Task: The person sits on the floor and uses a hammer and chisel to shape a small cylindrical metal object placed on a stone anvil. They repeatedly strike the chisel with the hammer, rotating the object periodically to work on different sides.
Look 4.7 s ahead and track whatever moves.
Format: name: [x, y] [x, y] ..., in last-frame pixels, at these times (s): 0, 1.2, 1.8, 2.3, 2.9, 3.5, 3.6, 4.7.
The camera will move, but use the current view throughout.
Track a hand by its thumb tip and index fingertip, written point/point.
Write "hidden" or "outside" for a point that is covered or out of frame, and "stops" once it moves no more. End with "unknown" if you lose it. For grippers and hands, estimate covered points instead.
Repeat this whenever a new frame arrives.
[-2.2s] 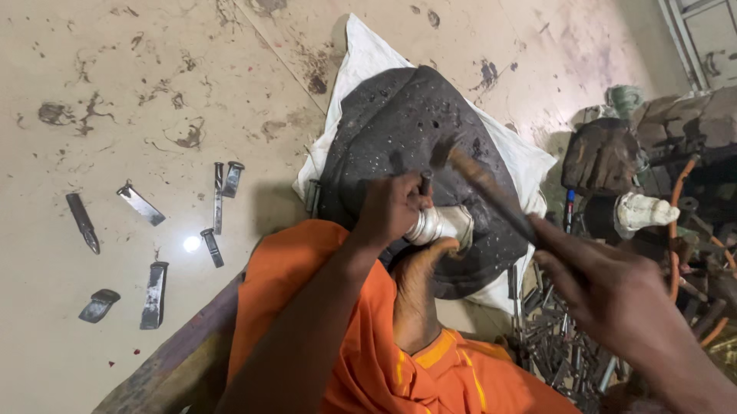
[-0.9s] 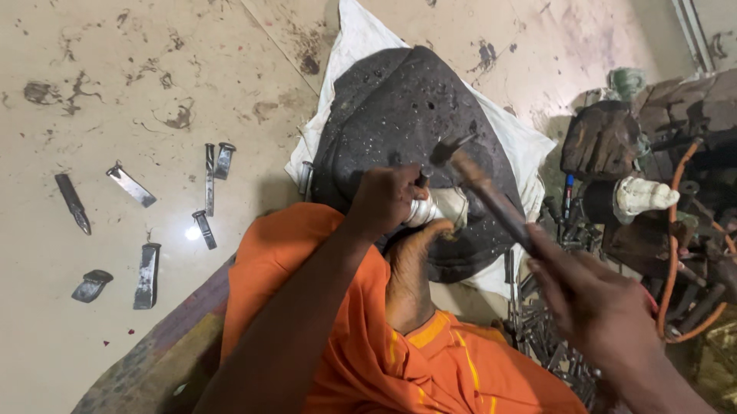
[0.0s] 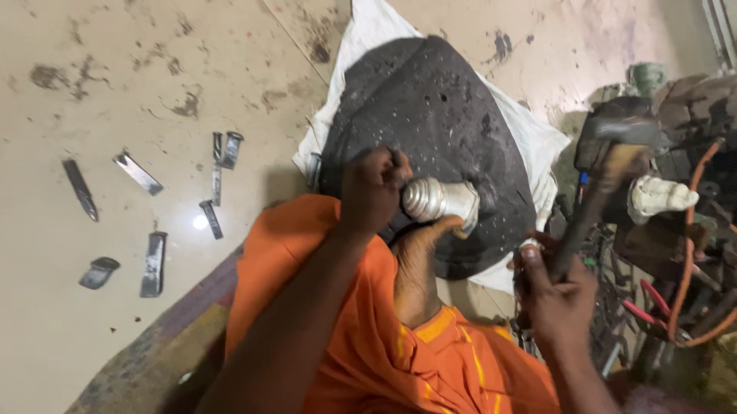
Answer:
wooden-handled hammer: [599, 193] [532, 149] [510, 134] [627, 33] [534, 118] [500, 178] [634, 116] [498, 210]
thin dark steel chisel: [398, 164] [422, 158] [428, 164] [427, 164] [428, 171] [427, 176] [428, 177] [428, 186]
left hand: [405, 167]/[403, 170] [428, 162]/[430, 161] [427, 167]/[431, 166] [429, 173]/[429, 170] [430, 175]/[430, 172] [426, 181]/[429, 178] [423, 179]/[431, 175] [428, 188]/[430, 183]
right hand: [531, 252]/[533, 238] [551, 223]/[561, 189] [575, 197]/[562, 165] [627, 123]/[645, 61] [589, 199]/[581, 158] [545, 241]/[549, 189] [630, 241]/[643, 191] [560, 291]/[565, 250]

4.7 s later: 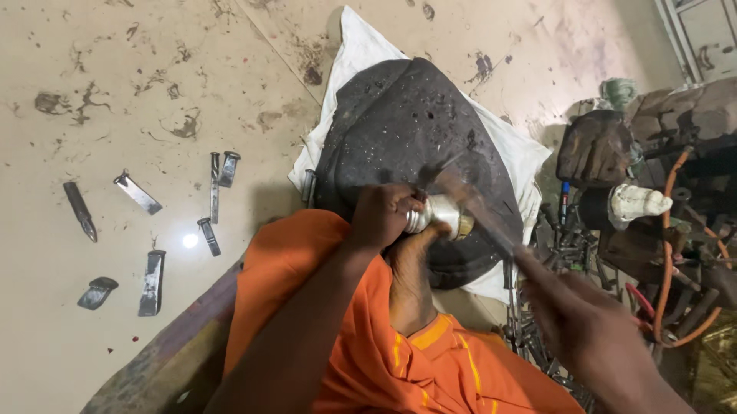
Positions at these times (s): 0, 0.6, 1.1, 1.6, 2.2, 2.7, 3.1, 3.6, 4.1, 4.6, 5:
wooden-handled hammer: [486, 221] [570, 216] [541, 195] [452, 162] [529, 139] [503, 106] [618, 40] [482, 165] [607, 69] [492, 186] [488, 192]
thin dark steel chisel: [419, 199] [418, 203] [398, 185] [396, 180] [407, 171] [419, 177] [419, 179] [418, 182] stops
left hand: [419, 201]/[421, 196] [421, 203]/[420, 199] [403, 186]/[404, 187] [398, 181]/[399, 186] [416, 174]/[416, 174] [418, 184]/[422, 181] [412, 186]/[422, 183] [423, 189]/[423, 187] stops
right hand: [548, 296]/[550, 257] [537, 309]/[541, 269] [495, 247]/[498, 235] [453, 205]/[466, 207] [544, 209]/[539, 197] [537, 176]/[538, 133] [560, 170]/[553, 158] [545, 219]/[541, 194] [591, 166]/[595, 136] [546, 236]/[551, 200] [543, 266]/[543, 218]

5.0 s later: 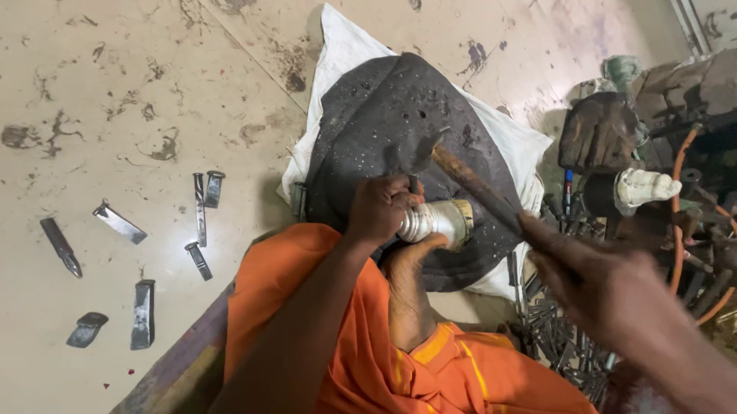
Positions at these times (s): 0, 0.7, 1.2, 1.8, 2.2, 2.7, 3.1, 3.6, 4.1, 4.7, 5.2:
wooden-handled hammer: [486, 195] [487, 209] [634, 183] [525, 223] [565, 236] [551, 212] [475, 156] [530, 139] [504, 126] [505, 124] [600, 73]
thin dark steel chisel: [413, 190] [416, 195] [421, 198] [423, 205] [422, 208] [399, 189] [398, 187] [399, 172] [417, 183] [419, 191] [415, 189]
left hand: [417, 195]/[418, 193] [413, 196]/[419, 197] [420, 200]/[423, 203] [419, 208]/[416, 212] [417, 215]/[423, 213] [398, 189]/[402, 187] [400, 191]/[399, 196] [410, 175]/[411, 176] [419, 190]/[422, 188] [422, 196]/[423, 195] [420, 193]/[420, 190]
right hand: [547, 270]/[545, 221] [557, 301]/[555, 255] [589, 336]/[573, 299] [557, 327]/[565, 283] [552, 341]/[562, 301] [497, 265]/[503, 246] [458, 209]/[469, 209] [506, 222]/[512, 206] [547, 210]/[549, 166] [540, 169]/[539, 153] [574, 160]/[575, 122]

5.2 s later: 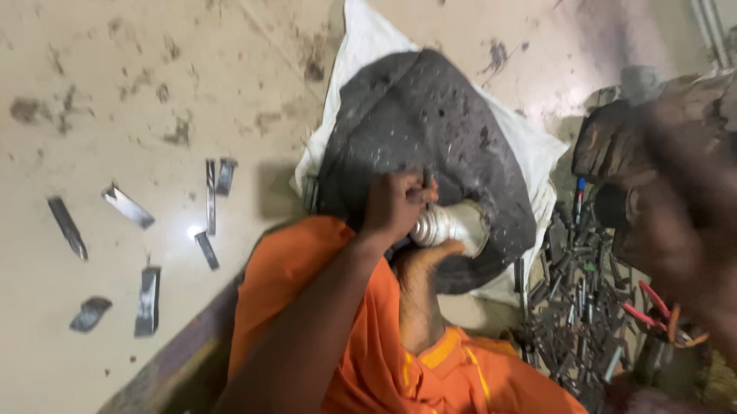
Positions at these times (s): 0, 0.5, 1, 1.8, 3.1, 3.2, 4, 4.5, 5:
wooden-handled hammer: [639, 80] [506, 180] [705, 129] [530, 202] [609, 240] [503, 237] [539, 222] [472, 156] [545, 134]
thin dark steel chisel: [427, 189] [428, 185] [432, 190] [434, 197] [434, 204] [434, 204] [414, 187] [412, 182] [413, 170]
left hand: [432, 193]/[432, 190] [434, 191]/[435, 191] [432, 195]/[435, 194] [430, 198]/[436, 198] [433, 209]/[429, 209] [432, 210]/[431, 210] [423, 193]/[422, 192] [416, 188]/[416, 191] [420, 173]/[422, 169]
right hand: [604, 171]/[606, 131] [575, 256]/[570, 223] [635, 235]/[645, 208] [555, 300]/[559, 245] [584, 340]/[593, 305] [563, 337]/[569, 296] [492, 268]/[496, 250] [470, 207]/[487, 210] [508, 211]/[515, 199]

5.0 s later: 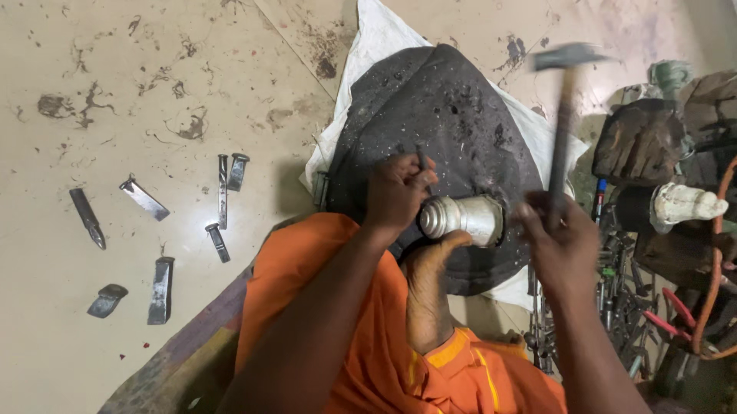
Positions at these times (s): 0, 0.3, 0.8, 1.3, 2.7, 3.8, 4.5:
wooden-handled hammer: [562, 132] [543, 176] [504, 180] [535, 166] [536, 224] [613, 233] [488, 165]
thin dark steel chisel: [424, 168] [441, 175] [440, 180] [444, 184] [444, 200] [421, 182] [424, 183]
left hand: [431, 171]/[434, 167] [446, 180]/[447, 177] [446, 183]/[448, 180] [446, 190]/[448, 185] [443, 203]/[447, 202] [422, 185]/[427, 183] [426, 188]/[426, 190]
right hand: [521, 210]/[528, 199] [553, 249]/[560, 205] [572, 263]/[563, 215] [593, 237]/[598, 203] [566, 309]/[575, 258] [568, 309]/[605, 274] [484, 212]/[493, 221]

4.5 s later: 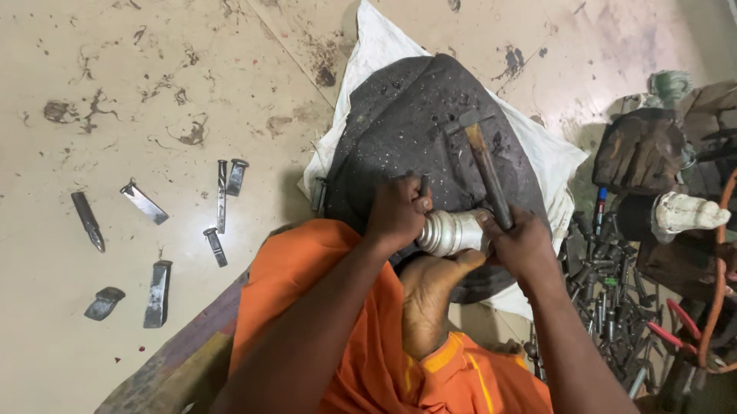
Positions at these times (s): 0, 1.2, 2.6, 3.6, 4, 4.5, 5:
wooden-handled hammer: [487, 173] [501, 175] [589, 131] [647, 174] [532, 223] [587, 228] [513, 256]
thin dark steel chisel: [423, 190] [440, 188] [442, 193] [444, 200] [446, 203] [448, 208] [447, 214]
left hand: [425, 195]/[424, 197] [439, 191]/[445, 192] [443, 197]/[445, 199] [443, 206]/[449, 204] [440, 207]/[449, 205] [448, 213]/[452, 208] [441, 219]/[449, 213]
right hand: [483, 220]/[492, 228] [566, 225]/[561, 180] [647, 228]/[645, 189] [618, 287]/[626, 241] [601, 303]/[609, 265] [596, 318]/[620, 278] [569, 345]/[582, 309]

